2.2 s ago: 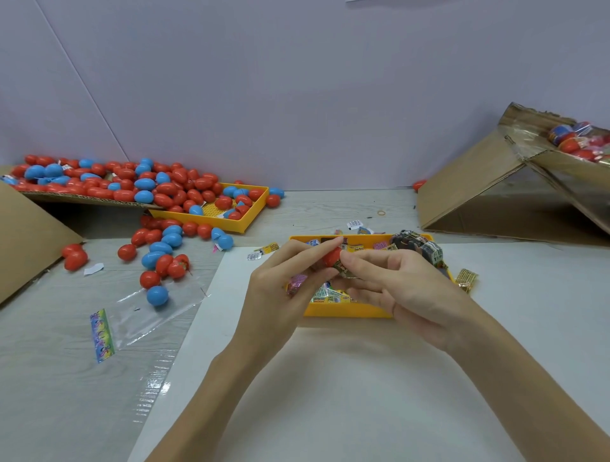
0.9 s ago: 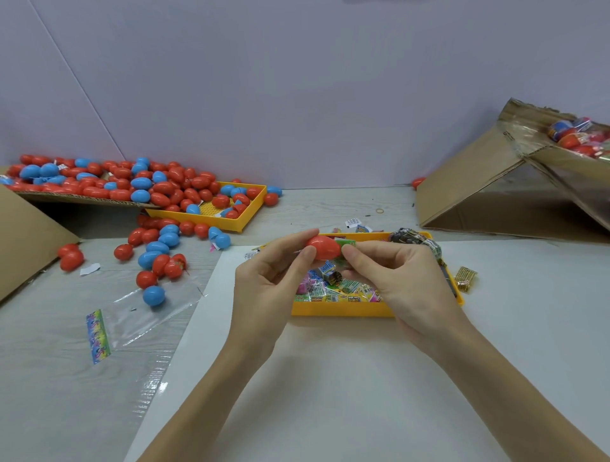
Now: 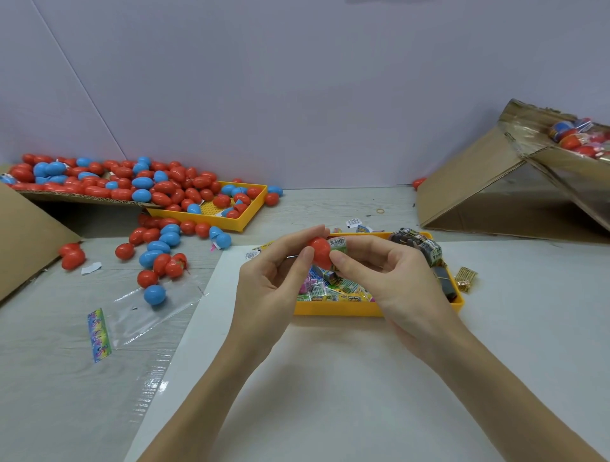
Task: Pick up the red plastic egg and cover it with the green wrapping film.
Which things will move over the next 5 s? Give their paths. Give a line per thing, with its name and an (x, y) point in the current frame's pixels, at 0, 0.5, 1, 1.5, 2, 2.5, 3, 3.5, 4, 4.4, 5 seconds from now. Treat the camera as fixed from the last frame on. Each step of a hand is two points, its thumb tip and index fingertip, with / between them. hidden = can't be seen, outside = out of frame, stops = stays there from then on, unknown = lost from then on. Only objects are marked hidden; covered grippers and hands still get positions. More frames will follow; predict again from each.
red plastic egg: (321, 252) (322, 249) (325, 256) (326, 262) (331, 257) (334, 263) (351, 204) (547, 93) (275, 225) stops
green wrapping film: (337, 246) (337, 248) (335, 260) (333, 270) (337, 268) (331, 265) (311, 250) (292, 235) (272, 220) stops
left hand: (307, 251)/(319, 230) (318, 255)/(319, 225) (322, 262)/(322, 225) (317, 261)/(331, 236) (326, 260)/(337, 239) (315, 251)/(336, 241) (337, 215)/(339, 199) (443, 82)/(440, 103) (227, 202)/(213, 199) (221, 198)/(211, 206) (222, 206)/(223, 196)
right hand: (338, 252)/(336, 239) (342, 248)/(335, 240) (339, 253)/(325, 257) (336, 263)/(319, 264) (335, 249)/(318, 258) (335, 245)/(312, 257) (366, 234)/(350, 242) (386, 238)/(369, 246) (373, 248)/(355, 254) stops

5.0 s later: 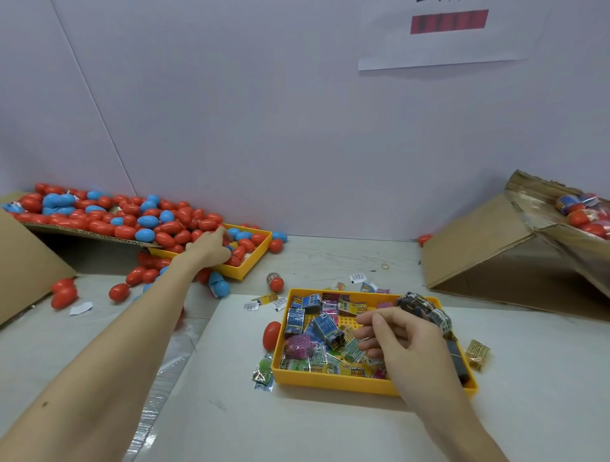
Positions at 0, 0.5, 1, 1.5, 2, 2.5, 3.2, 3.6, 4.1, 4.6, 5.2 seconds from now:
red plastic egg: (275, 283) (275, 283) (275, 283) (398, 197) hidden hidden hidden hidden hidden hidden hidden
green wrapping film: (273, 279) (273, 279) (273, 279) (400, 196) hidden hidden hidden hidden hidden hidden hidden
red plastic egg: hidden (255, 252) (239, 256) (367, 202) (432, 222) (304, 296) (312, 329) (303, 327) (314, 323) (314, 331) (315, 338)
green wrapping film: hidden hidden hidden hidden hidden (359, 347) (354, 320) (349, 322) (350, 324) (359, 307) (342, 341)
left hand: (225, 250)/(227, 238) (275, 252)/(259, 243) (259, 260)/(273, 267) (402, 201)/(392, 203) (446, 224)/(438, 209) (314, 298)/(318, 282) (353, 329)/(347, 309) (343, 317)/(339, 329) (343, 325)/(347, 304) (358, 323)/(347, 321) (338, 346)/(342, 327)
right hand: (377, 316)/(358, 324) (374, 319)/(359, 323) (370, 319)/(350, 316) (371, 318)/(353, 320) (385, 317)/(367, 324) (348, 345)/(354, 326) (360, 317)/(361, 342) (358, 307)/(344, 312) (355, 328)/(352, 323) (360, 313)/(357, 306) (349, 340)/(340, 332)

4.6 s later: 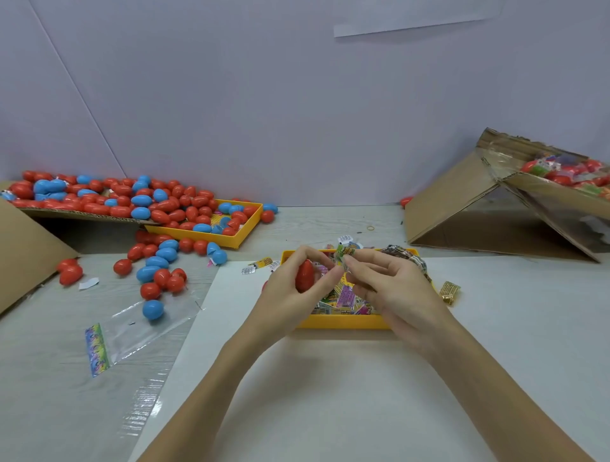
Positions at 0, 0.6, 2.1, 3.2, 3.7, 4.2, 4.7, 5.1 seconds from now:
red plastic egg: (305, 276) (307, 285) (333, 268) (328, 268) (327, 255) (329, 258) (340, 276) (398, 203)
green wrapping film: (343, 254) (331, 286) (346, 255) (338, 255) (342, 256) (337, 269) (335, 275) (400, 199)
left hand: (343, 266)/(334, 266) (327, 291)/(330, 274) (323, 257)/(339, 254) (323, 256)/(333, 253) (326, 254)/(327, 244) (329, 263)/(329, 238) (321, 263)/(325, 243) (290, 247)/(298, 232)
right hand: (345, 259)/(342, 254) (336, 286)/(329, 280) (356, 248)/(348, 248) (340, 263)/(339, 260) (334, 261)/(341, 250) (336, 255)/(324, 262) (336, 253)/(318, 271) (403, 198)/(382, 201)

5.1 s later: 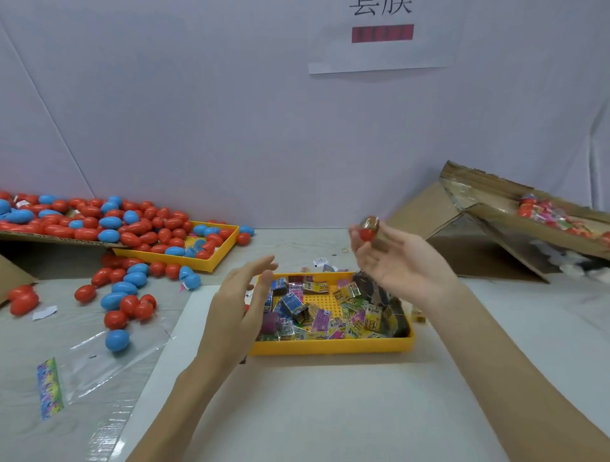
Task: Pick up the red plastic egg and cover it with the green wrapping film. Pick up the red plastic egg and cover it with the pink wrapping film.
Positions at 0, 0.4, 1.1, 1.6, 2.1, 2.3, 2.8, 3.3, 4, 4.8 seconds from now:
red plastic egg: (243, 239) (243, 239) hidden hidden (286, 282) (284, 288) (283, 312) (271, 308) (302, 302) (307, 294)
pink wrapping film: (321, 321) (321, 321) (321, 321) (321, 321) (334, 311) (327, 293) (321, 296) (308, 295) (318, 281) (321, 278)
left hand: (265, 272)/(273, 256) (276, 281)/(280, 285) (252, 233)/(258, 226) (258, 238)/(261, 245) (289, 279)/(291, 266) (287, 283)/(290, 277) (314, 308)/(312, 291) (309, 297)/(304, 302) (304, 291)/(303, 287) (301, 293)/(309, 276)
right hand: (373, 225)/(354, 227) (382, 234)/(357, 237) (326, 283)/(314, 293) (329, 302)/(320, 300) (330, 299)/(328, 301) (332, 282)/(326, 298) (317, 283)/(310, 305) (315, 292)/(307, 288) (319, 280)/(317, 280) (323, 275)/(318, 275)

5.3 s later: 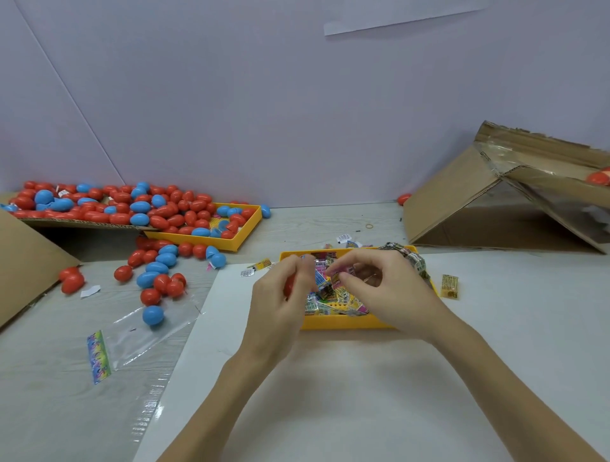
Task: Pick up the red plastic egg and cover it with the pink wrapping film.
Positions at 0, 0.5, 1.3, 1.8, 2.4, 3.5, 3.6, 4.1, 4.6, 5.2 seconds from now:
red plastic egg: (290, 284) (298, 285) (330, 273) (322, 270) (324, 270) (324, 271) (324, 271) (321, 268) (324, 259) (321, 266)
left hand: (313, 260)/(316, 288) (332, 271)/(335, 276) (321, 265)/(331, 252) (313, 262)/(325, 248) (314, 262)/(328, 249) (317, 263)/(327, 252) (316, 263)/(327, 251) (316, 262)/(319, 247) (337, 280)/(321, 239) (327, 277)/(317, 230)
right hand: (341, 272)/(327, 272) (337, 260)/(332, 255) (341, 260)/(341, 260) (344, 265)/(334, 261) (348, 251)/(341, 256) (344, 251)/(336, 261) (345, 249)/(336, 261) (336, 258)/(333, 255) (337, 259)/(333, 254) (328, 271)/(317, 275)

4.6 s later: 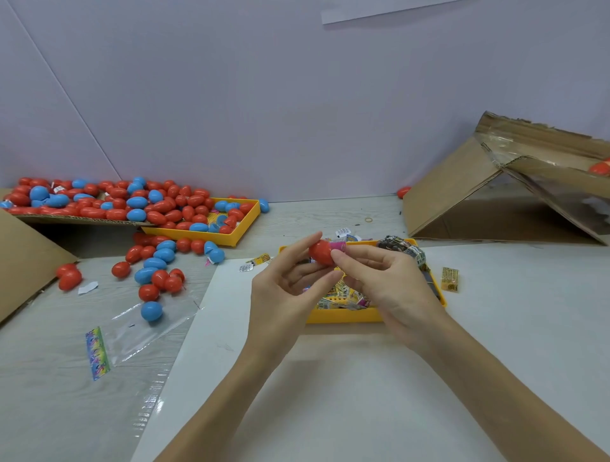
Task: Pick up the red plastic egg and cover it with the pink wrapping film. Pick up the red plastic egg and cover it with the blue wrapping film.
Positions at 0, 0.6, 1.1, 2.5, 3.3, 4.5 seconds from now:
red plastic egg: (323, 252) (320, 260) (317, 253) (318, 267) (604, 142) hidden
pink wrapping film: (337, 248) (331, 262) (330, 251) hidden (604, 142) hidden
left hand: (337, 273)/(320, 232) (327, 271)/(316, 223) (315, 266)/(310, 230) (315, 270)/(322, 242) (265, 244)/(268, 237) (294, 225)/(296, 221)
right hand: (337, 253)/(332, 248) (328, 264)/(316, 269) (327, 257)/(316, 251) (324, 258)/(316, 263) (377, 234)/(356, 243) (339, 295)/(344, 285)

